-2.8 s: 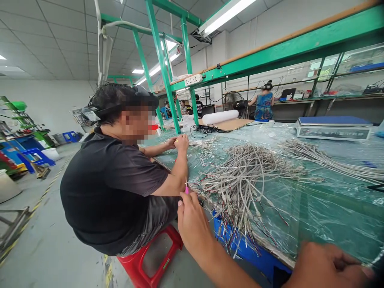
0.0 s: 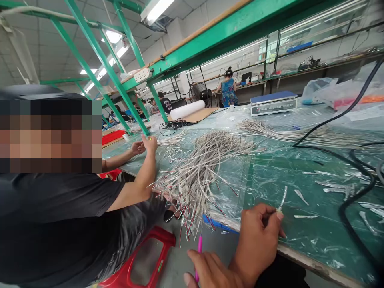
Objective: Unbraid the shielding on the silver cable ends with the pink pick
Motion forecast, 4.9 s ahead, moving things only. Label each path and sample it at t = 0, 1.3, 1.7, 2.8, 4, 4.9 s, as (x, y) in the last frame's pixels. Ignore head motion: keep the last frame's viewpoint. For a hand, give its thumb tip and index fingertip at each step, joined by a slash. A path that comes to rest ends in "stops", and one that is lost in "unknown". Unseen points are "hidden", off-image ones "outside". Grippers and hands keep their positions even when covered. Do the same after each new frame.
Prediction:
pink pick: (199, 250) outside (357, 244) (348, 236) (345, 236) (340, 234)
silver braided cable: (280, 208) (287, 214) (289, 214) (290, 217) (292, 222) (290, 217)
left hand: (290, 210)/(289, 224) (294, 218)/(289, 228) (294, 217)/(291, 228) (299, 222)/(291, 227) (304, 227)/(284, 229) (293, 216)/(292, 241)
right hand: (202, 242)/(197, 231) (359, 234)/(338, 224) (327, 227)/(318, 209) (322, 212)/(304, 207) (309, 215)/(308, 221) (316, 211)/(304, 216)

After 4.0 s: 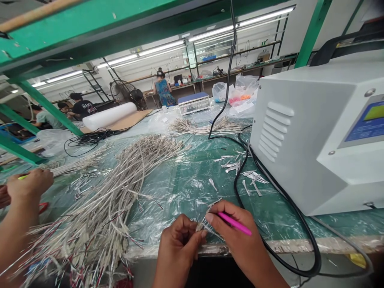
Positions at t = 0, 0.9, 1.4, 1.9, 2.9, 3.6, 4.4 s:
pink pick: (230, 220) (227, 219) (230, 218) (230, 220) (245, 235) (240, 233) (239, 231)
left hand: (207, 226)/(196, 236) (200, 220)/(204, 244) (207, 226)/(201, 235) (201, 222)/(203, 234) (202, 222)/(200, 230) stops
right hand: (207, 214)/(209, 218) (211, 207)/(208, 213) (211, 205)/(211, 217) (210, 209)/(216, 224) (232, 216)/(215, 223) (226, 216)/(210, 229) (227, 212)/(210, 232)

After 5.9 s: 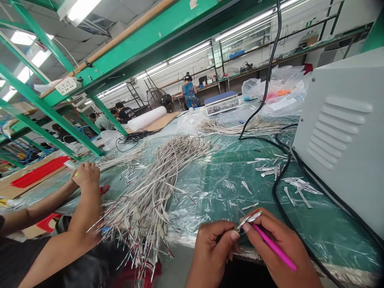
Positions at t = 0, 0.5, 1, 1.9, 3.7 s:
pink pick: (269, 242) (294, 248) (285, 253) (282, 254) hidden
left hand: (238, 229)/(243, 244) (241, 231)/(241, 235) stops
right hand: (246, 226)/(247, 237) (271, 219)/(259, 210) (256, 228)/(255, 223) (253, 236)/(253, 226) unknown

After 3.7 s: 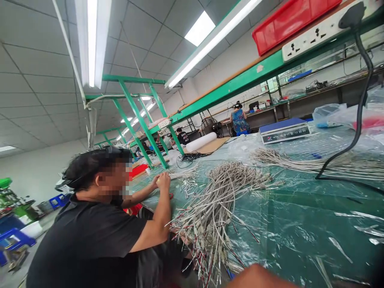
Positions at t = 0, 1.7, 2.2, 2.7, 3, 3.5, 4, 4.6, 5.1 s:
silver braided cable: hidden hidden hidden hidden (231, 223) (302, 259) (298, 262) (293, 256) (294, 257)

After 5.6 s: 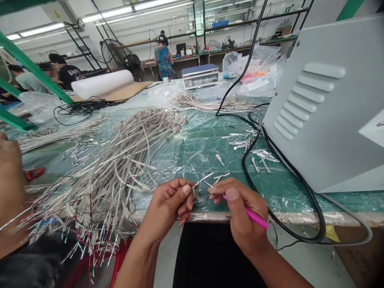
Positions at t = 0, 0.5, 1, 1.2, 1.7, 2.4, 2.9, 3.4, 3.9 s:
left hand: (193, 186)/(197, 188) (193, 185)/(197, 188) (193, 186)/(197, 189) (193, 186)/(197, 189) (197, 195)/(198, 192) (195, 190)/(203, 195) (196, 190)/(203, 198) (195, 190)/(202, 199) (194, 194)/(200, 199)
right hand: (226, 188)/(211, 195) (225, 187)/(209, 194) (223, 188)/(207, 193) (220, 189)/(204, 193) (220, 186)/(204, 194) (218, 189)/(203, 197) (220, 192)/(204, 201) (219, 193)/(206, 205) (219, 192)/(204, 205)

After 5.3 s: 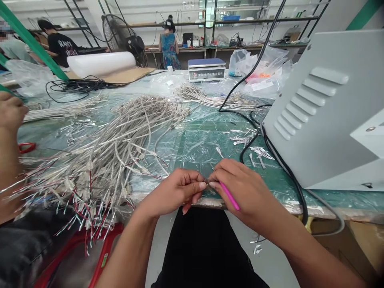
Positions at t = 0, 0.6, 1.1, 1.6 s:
pink pick: (227, 193) (227, 203) (255, 190) (229, 184)
silver braided cable: (206, 183) (210, 199) (200, 185) (192, 182)
left hand: (209, 184)/(202, 198) (206, 200)/(212, 203) (198, 191)/(201, 190) (190, 185)/(191, 187)
right hand: (216, 183)/(213, 188) (220, 191)/(217, 197) (232, 177)/(221, 172) (198, 177)/(213, 182)

